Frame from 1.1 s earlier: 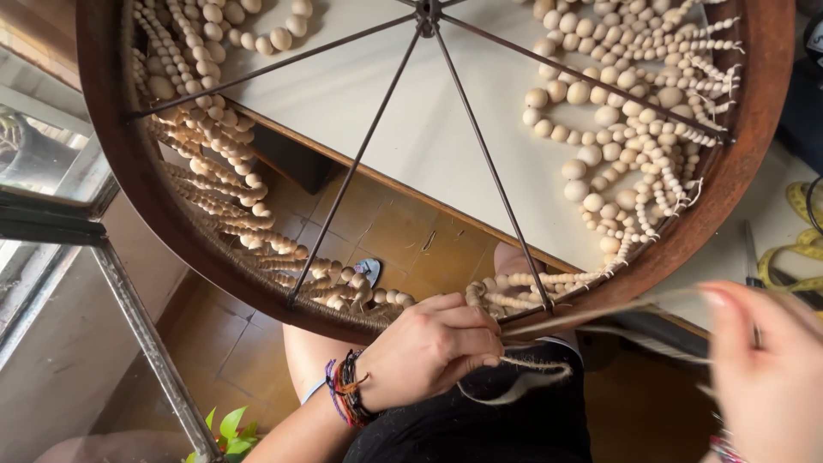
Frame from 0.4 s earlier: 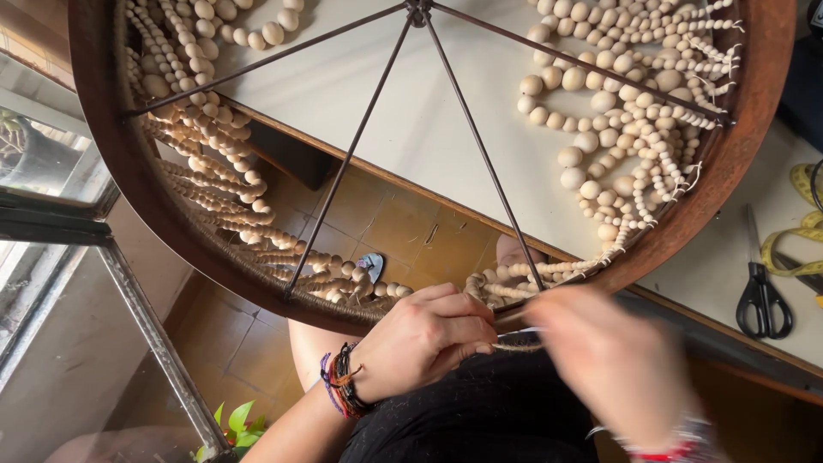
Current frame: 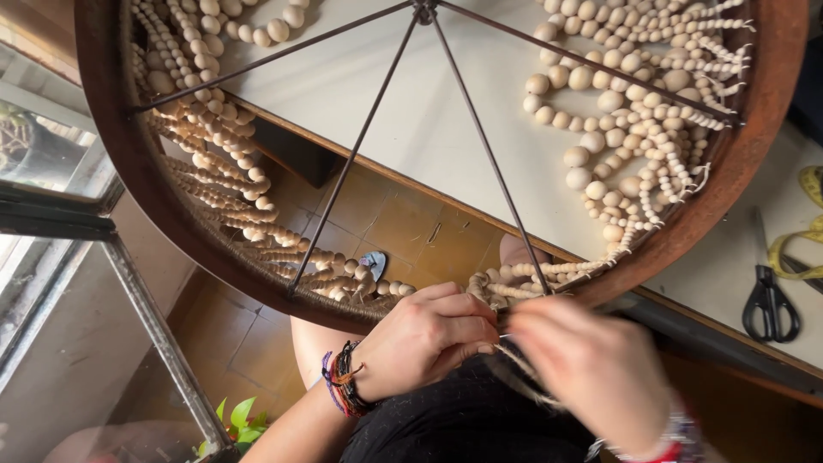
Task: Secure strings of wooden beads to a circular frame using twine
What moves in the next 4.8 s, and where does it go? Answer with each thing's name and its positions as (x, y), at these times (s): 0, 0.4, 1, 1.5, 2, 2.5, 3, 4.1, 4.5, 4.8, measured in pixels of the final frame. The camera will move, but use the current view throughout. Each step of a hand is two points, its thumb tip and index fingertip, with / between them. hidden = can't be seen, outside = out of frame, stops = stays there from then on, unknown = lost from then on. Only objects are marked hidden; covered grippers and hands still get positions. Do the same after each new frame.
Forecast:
jute twine: (521, 367) (509, 292) (461, 252) (469, 279) (469, 224) (457, 195) (499, 254) (497, 322) (496, 288) (503, 293)
metal sewing needle: hidden hidden hidden hidden (475, 167) (489, 191) (571, 226) (489, 298) hidden hidden
left hand: (492, 347)/(498, 342) (466, 306)/(477, 310) (466, 311)/(461, 319) (482, 331)/(456, 338) (464, 293)/(441, 279) (475, 285)/(457, 283) (459, 307)/(455, 318) (469, 277)/(446, 298) (478, 298)/(454, 308) (467, 320)/(468, 317)
right hand: (516, 336)/(509, 322) (562, 286)/(546, 261) (466, 213)/(487, 227) (488, 267)/(509, 268) (484, 165)/(516, 178) (500, 253)/(481, 169) (582, 231)/(550, 225) (524, 331)/(496, 304) (517, 323)/(500, 321) (484, 240)/(476, 260)

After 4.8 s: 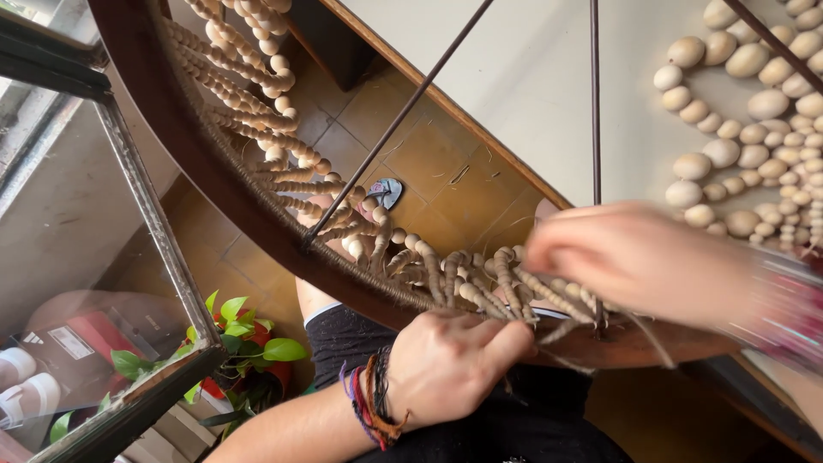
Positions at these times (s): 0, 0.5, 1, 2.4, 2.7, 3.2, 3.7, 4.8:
jute twine: (561, 329) (540, 351) (547, 354) (556, 305) (556, 330) (537, 328) (540, 331) (661, 242)
left hand: (510, 352)/(513, 348) (508, 334)/(508, 344) (511, 339)/(509, 345) (553, 317)/(532, 313) (543, 348)/(530, 338) (538, 366)/(522, 353) (535, 369)/(522, 356) (539, 379)/(525, 360)
right hand: (553, 254)/(532, 269) (483, 301)/(474, 314) (491, 304)/(466, 310) (543, 167)/(535, 180) (523, 260)/(520, 268) (556, 295)/(541, 293) (630, 289)/(590, 277) (532, 328)/(513, 291)

